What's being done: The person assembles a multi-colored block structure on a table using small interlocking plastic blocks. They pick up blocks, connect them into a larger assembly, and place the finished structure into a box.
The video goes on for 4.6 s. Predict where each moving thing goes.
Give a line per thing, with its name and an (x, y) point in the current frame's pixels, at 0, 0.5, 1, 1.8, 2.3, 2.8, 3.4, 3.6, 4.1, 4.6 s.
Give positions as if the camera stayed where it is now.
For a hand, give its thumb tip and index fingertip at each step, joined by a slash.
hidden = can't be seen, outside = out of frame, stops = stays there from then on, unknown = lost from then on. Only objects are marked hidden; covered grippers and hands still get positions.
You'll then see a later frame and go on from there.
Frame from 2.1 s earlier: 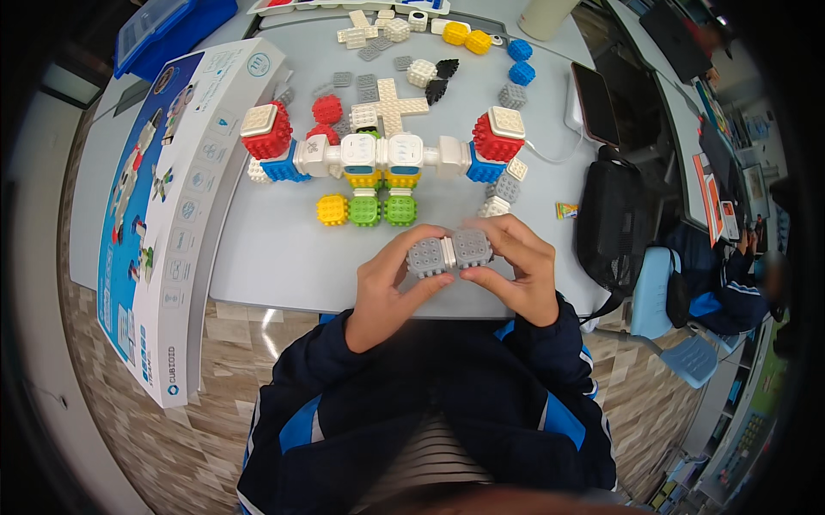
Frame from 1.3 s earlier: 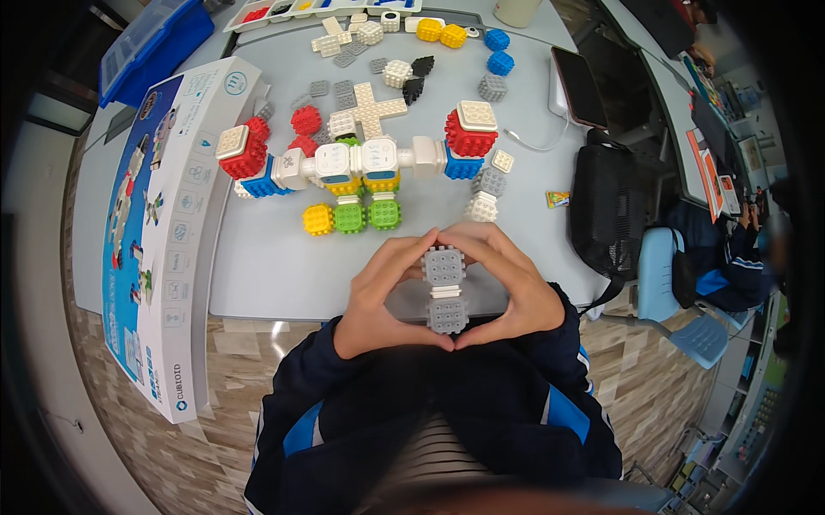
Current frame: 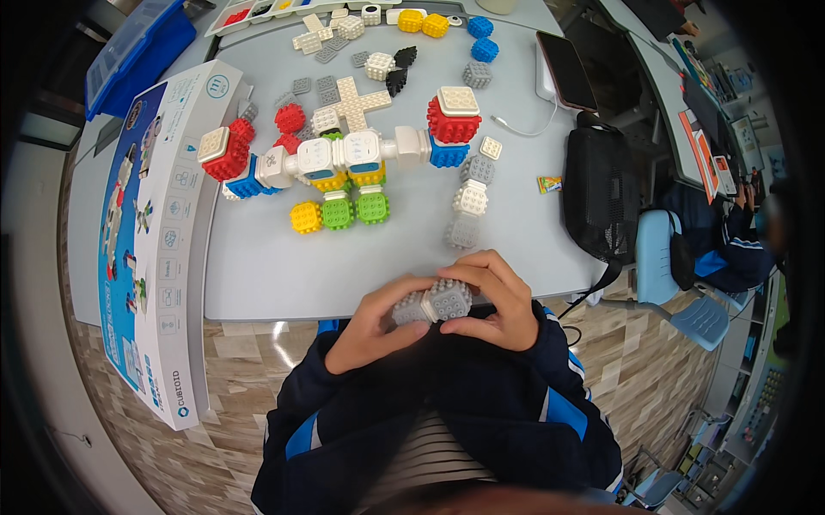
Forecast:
gray studded cube with white connector: (412, 309) (414, 305) (390, 268) (375, 259) (404, 278) (419, 276) (445, 230) (452, 206) (448, 199) (441, 210)
gray studded cube: (450, 300) (478, 278) (524, 182) stops
white studded cube: (379, 66) (379, 66) (379, 66) (615, 50) (443, 267) (454, 267) (527, 201) (519, 175) (496, 162) (477, 192)
left hand: (426, 327)/(436, 285) (409, 291)/(432, 294) (403, 265)/(404, 263) (360, 259)/(391, 236) (386, 258)/(410, 258) (411, 258)/(422, 260) (453, 251)/(433, 204) (464, 228)/(436, 188) (459, 215)/(436, 187) (454, 225)/(432, 199)
right hand: (437, 337)/(445, 268) (468, 287)/(464, 253) (517, 142)/(530, 116) (612, 87)/(599, 30) (464, 287)/(438, 246) (470, 289)/(449, 245) (519, 225)/(525, 178) (515, 200)/(520, 155) (493, 186)/(499, 150) (490, 212)/(473, 173)

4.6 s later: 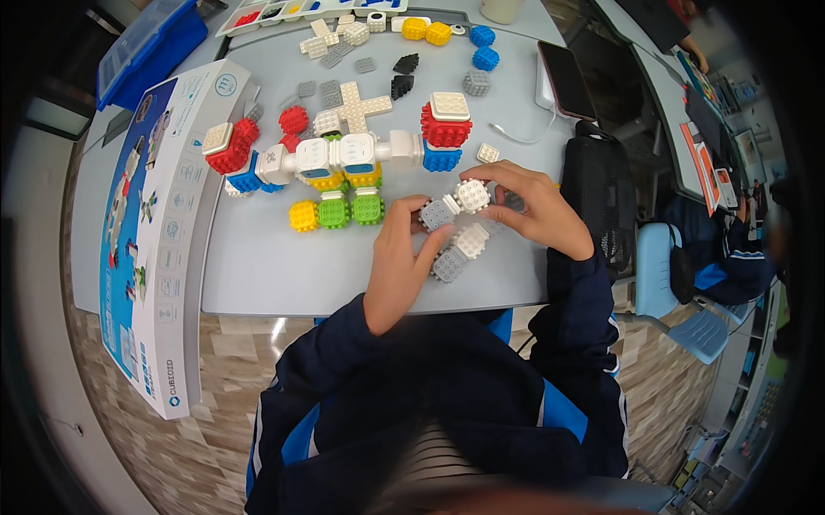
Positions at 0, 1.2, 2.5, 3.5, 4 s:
gray studded cube with white connector: (437, 214) (440, 217) (440, 240) (530, 180) (515, 221)
white studded cube: (472, 196) (476, 170) (476, 170) (481, 170) (470, 225)
left hand: (449, 229)/(428, 203) (451, 233)/(427, 210) (444, 256)/(436, 214) (473, 191)/(478, 156) (469, 249)/(466, 204)
right hand: (485, 216)/(469, 178) (541, 194)/(541, 161) (510, 227)/(505, 191) (518, 200)/(532, 160) (510, 249)/(515, 195)

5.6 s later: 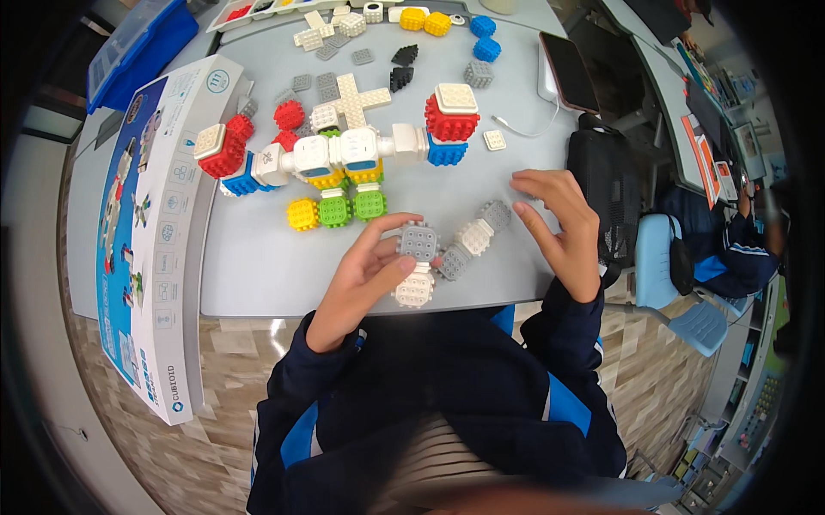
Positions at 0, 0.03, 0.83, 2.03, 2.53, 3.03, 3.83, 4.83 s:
gray studded cube with white connector: (418, 242) (419, 240) (396, 228) (321, 221) (314, 229) (366, 222) (320, 220) (355, 227)
gray studded cube: (527, 188) (527, 188) (527, 188) (527, 188) (527, 188) (527, 188) (526, 194) (380, 326)
white studded cube: (414, 287) (414, 286) (390, 274) (370, 257) (367, 259) (394, 277) (360, 250) (375, 283)
flat gray connector plate: (362, 57) (362, 57) (372, 48) (386, 278) (395, 271) (397, 299) (375, 266) (377, 306)
left hand: (411, 261)/(418, 219) (412, 258)/(421, 218) (375, 234)/(404, 209) (357, 219)/(323, 186) (346, 229)/(306, 187) (396, 247)/(369, 188) (342, 220)/(327, 187) (377, 246)/(365, 191)
right hand: (521, 205)/(521, 180) (520, 201)/(519, 175) (369, 60)/(366, 47) (391, 286)/(399, 247) (394, 286)/(403, 243) (397, 289)/(413, 217) (514, 207)/(544, 172) (362, 338)/(398, 251)

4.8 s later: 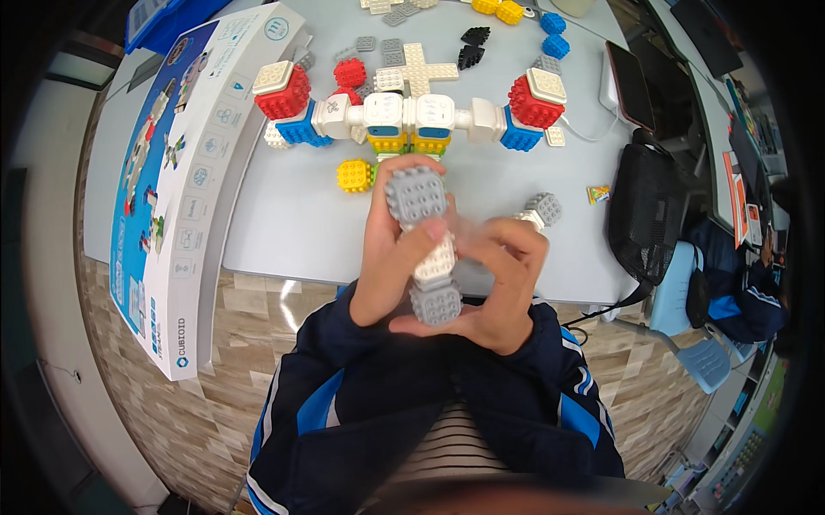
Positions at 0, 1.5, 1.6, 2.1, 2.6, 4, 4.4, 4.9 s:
gray studded cube with white connector: (416, 196) (421, 218) (425, 218) (399, 212) (370, 218) (277, 46) (256, 45) (253, 45)
gray studded cube: (437, 304) (391, 313) (393, 317) (378, 321) (394, 341) (338, 30) (318, 58) (319, 58)
white studded cube: (434, 257) (412, 252) (415, 256) (397, 259) (399, 263) (298, 38) (277, 50) (277, 52)
multi-colored block robot structure: (409, 120) (409, 120) (409, 120) (409, 120) (409, 120) (400, 123) (396, 127) (393, 129)
left hand: (440, 219)/(429, 161) (433, 263)/(429, 216) (436, 270)/(434, 222) (401, 276)/(396, 200) (296, 209)/(287, 169) (345, 97)/(340, 50) (351, 95)/(340, 47) (351, 95)/(337, 45)
right hand: (400, 314)/(461, 228) (404, 308)/(400, 226) (404, 306)/(397, 233) (400, 306)/(363, 249) (422, 369)/(385, 229) outside/(295, 11) (279, 67)/(287, 16) (274, 71)/(286, 16)

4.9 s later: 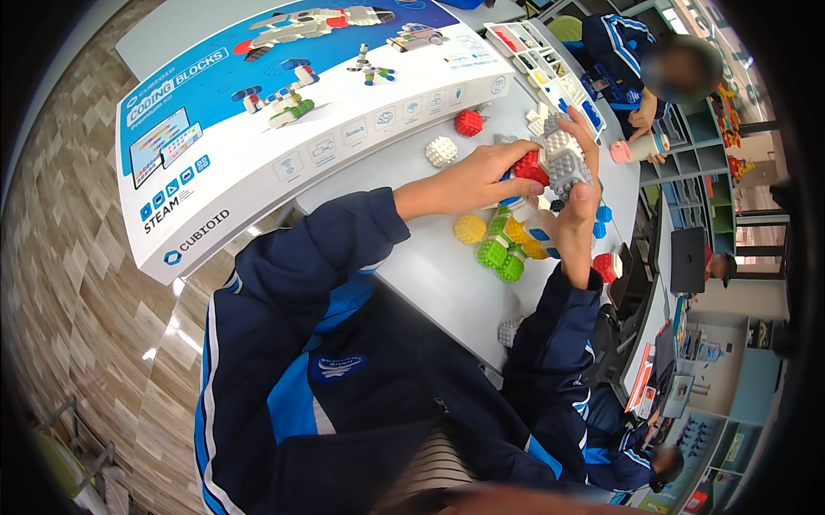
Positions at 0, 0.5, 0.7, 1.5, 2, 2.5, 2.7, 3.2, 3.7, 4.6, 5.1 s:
gray studded cube with white connector: (554, 125) (554, 123) (554, 123) (553, 127) (558, 129) (554, 132) (562, 134) (558, 128) (558, 128) (579, 145) (579, 145)
gray studded cube: (569, 174) (565, 175) (565, 173) (568, 177) (567, 180) (563, 179) (562, 188) (547, 177) (541, 169) (574, 180) (574, 180)
white studded cube: (561, 147) (558, 147) (558, 146) (561, 148) (562, 150) (558, 152) (562, 154) (554, 143) (550, 141) (576, 157) (576, 157)
gray-white-gray three-cube bar: (511, 332) (511, 332) (511, 332) (511, 332) (511, 332) (511, 332) (511, 332) (511, 332) (511, 332) (511, 332) (607, 332)
multi-colored block robot structure: (531, 227) (532, 225) (533, 227) (530, 226) (532, 229) (531, 228) (527, 240) (521, 258) (568, 245) stops
left hand: (539, 193)/(544, 152) (533, 192)/(536, 153) (535, 191)/(537, 152) (538, 199)/(539, 153) (540, 198)/(543, 156) (534, 195)/(543, 151) (523, 192)/(537, 148) (512, 184)/(526, 146) (504, 168)/(518, 136) (457, 205)/(454, 160) (596, 289)/(620, 253)
right hand: (593, 186)/(558, 119) (574, 188)/(555, 126) (578, 188)/(555, 123) (590, 194)/(558, 121) (584, 192)/(567, 121) (567, 197)/(563, 125) (507, 210)/(582, 124) (489, 202)/(583, 150) (503, 179)/(499, 151) (517, 359)/(523, 334) (619, 345)/(610, 313)

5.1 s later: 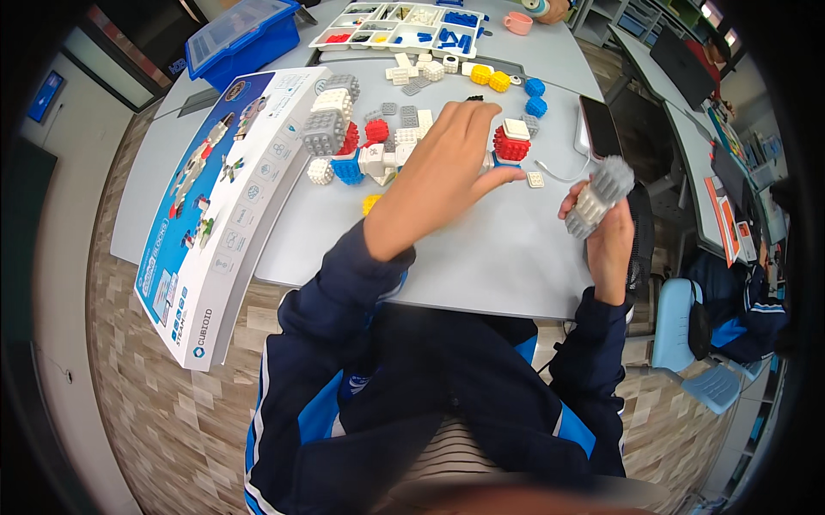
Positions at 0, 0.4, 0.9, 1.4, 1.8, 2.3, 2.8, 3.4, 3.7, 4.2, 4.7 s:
gray studded cube with white connector: (342, 88) (342, 88) (380, 72) (380, 70) (381, 68) (381, 68) (382, 68) (377, 65) (375, 68) stops
gray studded cube: (324, 131) (324, 131) (325, 98) (326, 97) (327, 96) (330, 95) (329, 93) (324, 91) (325, 93) (311, 102) (314, 97)
white studded cube: (333, 104) (333, 104) (357, 82) (356, 81) (357, 79) (359, 79) (359, 78) (353, 76) stops
gray-white-gray three-cube bar: (594, 201) (553, 125) (506, 162) (503, 166) (505, 166) (503, 168) (500, 165) (488, 159) (501, 167) (516, 167) (523, 172)
multi-colored block robot structure: (400, 160) (415, 143) (412, 188) (414, 191) (414, 191) (415, 193) (414, 194) (413, 194) (402, 198) (381, 163) (380, 154)
left hand: (518, 168)/(503, 114) (516, 180)/(509, 143) (477, 217)/(486, 185) (476, 206)/(485, 178) (470, 200)/(488, 173) (465, 201)/(488, 174) (459, 197)/(483, 172) (441, 183)/(466, 164) (460, 193)/(486, 166) (486, 209)/(509, 181) (488, 211)/(514, 179)
right hand: (615, 206)/(587, 177) (573, 114)/(538, 102) (515, 193)/(489, 148) (511, 193)/(488, 146) (512, 190)/(504, 150) (515, 192)/(511, 156) (515, 191)/(510, 156) (486, 235)/(484, 160) (481, 197)/(497, 184) (489, 193)/(506, 208) (493, 202)/(512, 224)

